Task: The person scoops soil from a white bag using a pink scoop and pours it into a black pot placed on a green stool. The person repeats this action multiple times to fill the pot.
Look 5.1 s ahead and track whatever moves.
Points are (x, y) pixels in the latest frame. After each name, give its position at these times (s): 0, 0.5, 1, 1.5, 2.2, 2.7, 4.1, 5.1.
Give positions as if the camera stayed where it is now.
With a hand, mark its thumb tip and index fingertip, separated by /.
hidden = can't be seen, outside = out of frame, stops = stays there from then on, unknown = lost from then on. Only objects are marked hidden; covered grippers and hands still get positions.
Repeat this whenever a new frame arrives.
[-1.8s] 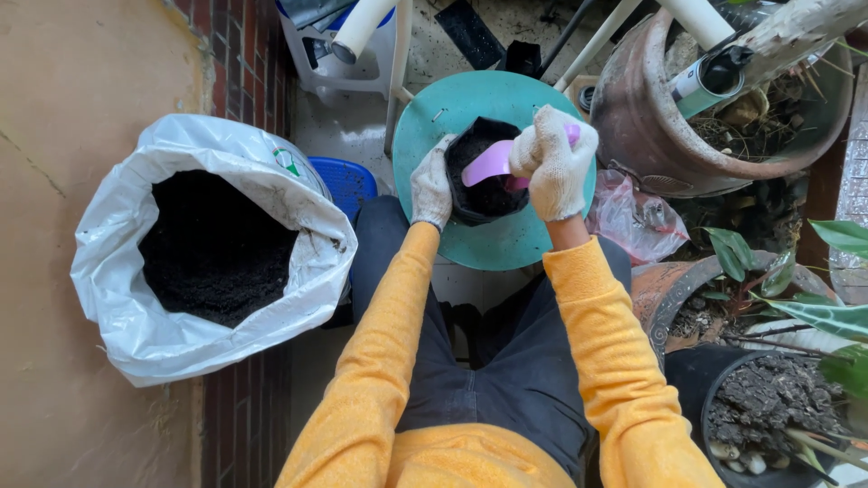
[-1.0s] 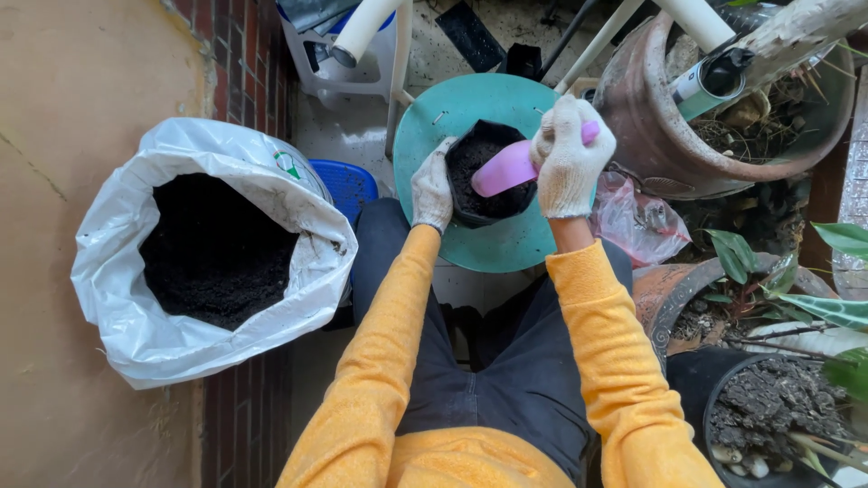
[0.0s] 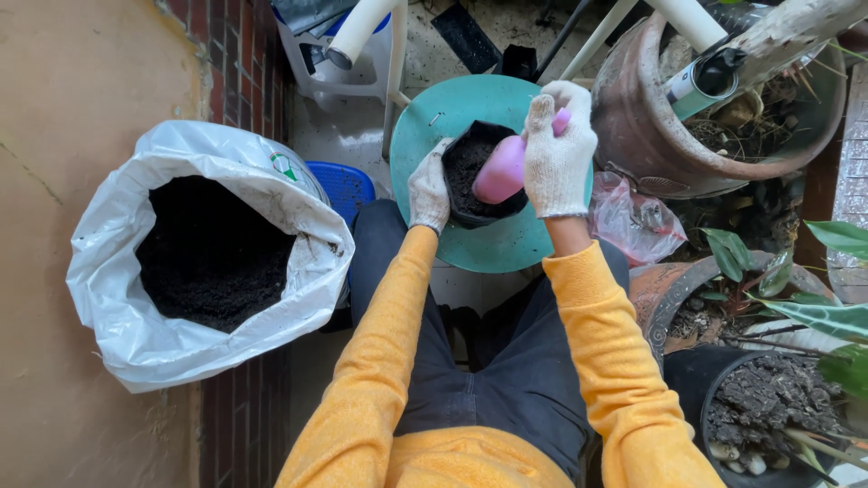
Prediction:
pink plastic scoop: (510, 163) (514, 163) (517, 174) (501, 180) (504, 155) (491, 157) (523, 149) (529, 154)
right hand: (543, 92)/(540, 96) (574, 88)/(542, 117) (567, 94)/(536, 142) (542, 103)/(511, 150) (558, 83)/(524, 125) (546, 84)/(512, 128) (576, 78)/(543, 115) (580, 82)/(546, 117)

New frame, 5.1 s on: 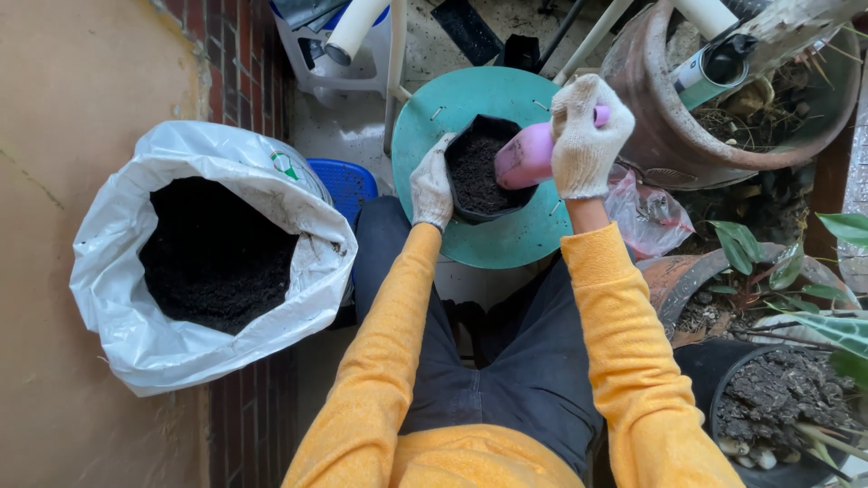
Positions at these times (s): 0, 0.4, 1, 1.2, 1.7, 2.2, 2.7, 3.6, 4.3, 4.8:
pink plastic scoop: (533, 153) (513, 162) (512, 160) (511, 164) (520, 176) (470, 198) (348, 222) (163, 278) (153, 286) (165, 282)
left hand: (434, 155)/(451, 136) (435, 156)/(450, 136) (434, 156)/(451, 137) (434, 156)/(450, 136) (426, 151)/(441, 137) (414, 201)/(424, 190) (281, 253)/(290, 264) (105, 296)/(101, 328) (87, 302)/(92, 316) (82, 296)/(69, 297)
right hand: (585, 80)/(550, 116) (544, 93)/(522, 130) (555, 88)/(524, 127) (554, 92)/(526, 133) (570, 101)/(541, 142) (542, 124)/(515, 161) (392, 143)/(387, 172) (127, 211)/(175, 231) (114, 237)/(162, 262) (130, 221)/(175, 259)

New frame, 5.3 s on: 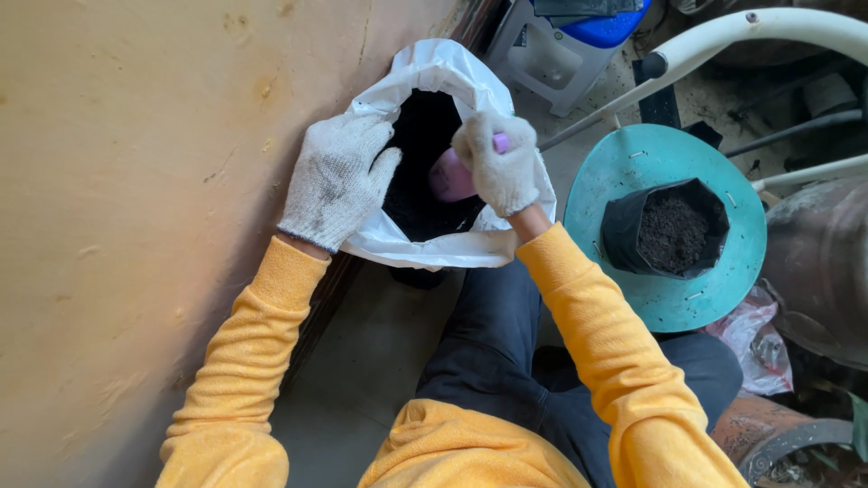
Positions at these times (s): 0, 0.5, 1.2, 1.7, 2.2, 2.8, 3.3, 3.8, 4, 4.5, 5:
pink plastic scoop: (456, 172) (439, 188) (406, 183) (443, 173) (432, 174) (425, 161) (420, 183) (452, 166) (459, 168) (451, 179) (469, 162)
left hand: (405, 143)/(397, 139) (405, 145)/(397, 136) (380, 136)/(354, 113) (367, 141)/(364, 142) (371, 126)/(365, 137) (370, 126)/(364, 135) (373, 125)/(367, 138) (373, 127)/(366, 138) stops
right hand: (466, 117)/(467, 161) (444, 145)/(460, 187) (416, 142)/(423, 190) (463, 129)/(463, 167) (457, 126)/(456, 170) (444, 101)/(432, 145) (424, 133)/(434, 172) (460, 139)/(470, 139) (477, 155)/(481, 147) (470, 187)/(485, 179) (496, 169)/(512, 180)

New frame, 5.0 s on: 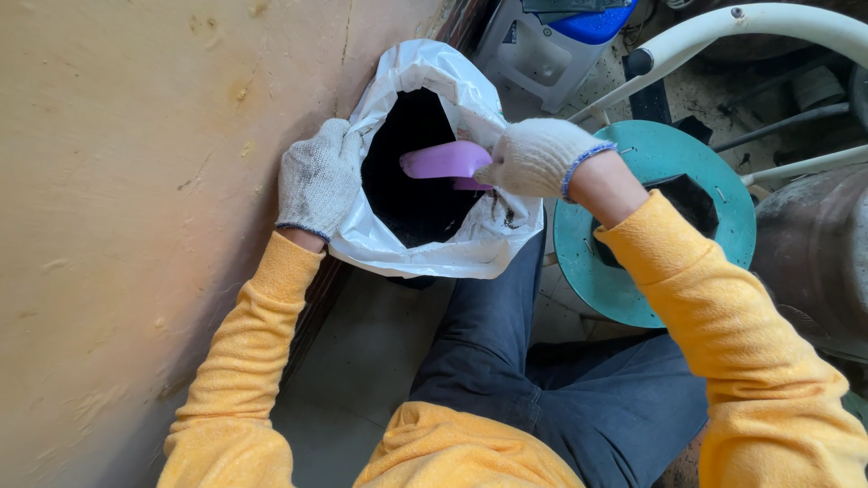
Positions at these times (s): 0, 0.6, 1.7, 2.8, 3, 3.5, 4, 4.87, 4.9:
pink plastic scoop: (453, 164) (490, 175) (431, 184) (437, 179) (473, 174) (461, 175) (473, 143) (475, 159) (472, 160)
right hand: (480, 171)/(497, 182) (496, 155)/(534, 178) (443, 191)/(459, 209) (456, 193)/(476, 190) (479, 173)/(505, 178) (475, 181)/(492, 199) (480, 153)/(499, 152) (492, 156)/(502, 149) (487, 156)/(496, 151)

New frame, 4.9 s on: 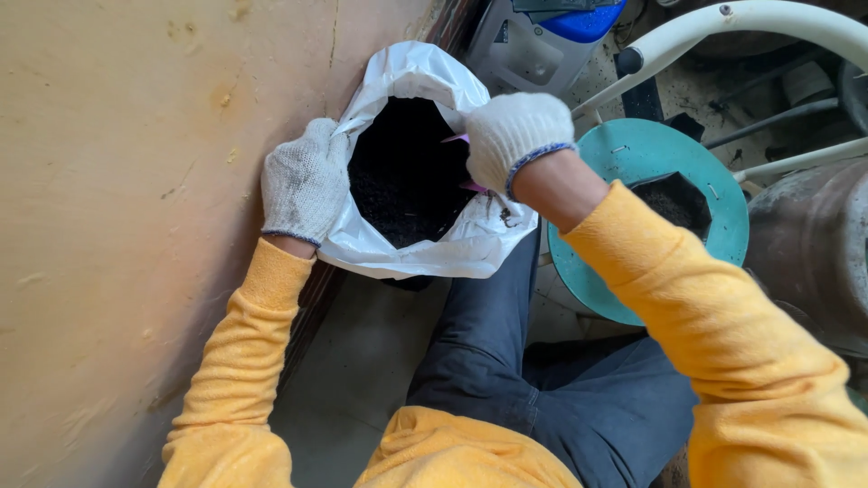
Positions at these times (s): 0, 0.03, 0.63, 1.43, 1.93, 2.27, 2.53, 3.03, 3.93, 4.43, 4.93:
pink plastic scoop: (465, 160) (462, 161) (462, 168) (431, 115) (430, 164) (443, 167) (427, 135) (393, 130) (448, 119) (424, 122) (413, 105)
left hand: (342, 134)/(338, 134) (341, 134)/(337, 134) (343, 130)/(339, 133) (337, 124)/(332, 127) (337, 126)/(331, 127) (370, 120)/(343, 111) (342, 105)/(333, 117) (346, 108)/(330, 116) stops
right hand: (482, 156)/(492, 150) (476, 157)/(486, 151) (476, 179)/(484, 165) (444, 88)/(455, 147) (420, 179)/(435, 205) (473, 150)/(469, 181) (464, 85)/(455, 146) (439, 93)/(440, 140) (477, 62)/(465, 128) (447, 64)/(443, 114) (387, 98)/(375, 116)

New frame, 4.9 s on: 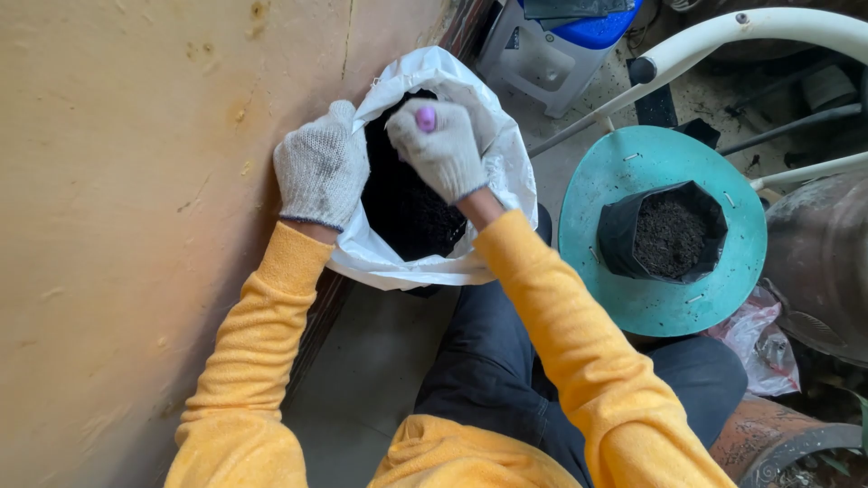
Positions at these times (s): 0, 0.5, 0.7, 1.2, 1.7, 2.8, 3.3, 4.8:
pink plastic scoop: (422, 122) (408, 104) (408, 131) (420, 189) (423, 184) (433, 180) stops
left hand: (359, 130)/(345, 133) (359, 132)/(343, 136) (358, 129)/(342, 135) (363, 143)/(358, 156) (402, 133)/(389, 71) (387, 104)/(395, 114) (405, 92)/(390, 97) (409, 262)/(409, 249)
right hand: (396, 115)/(384, 133) (414, 67)/(415, 113) (403, 119)/(406, 149) (437, 141)/(439, 190) (453, 128)/(464, 181) (470, 116)/(470, 176) (479, 109)/(481, 178) (482, 104)/(472, 168)

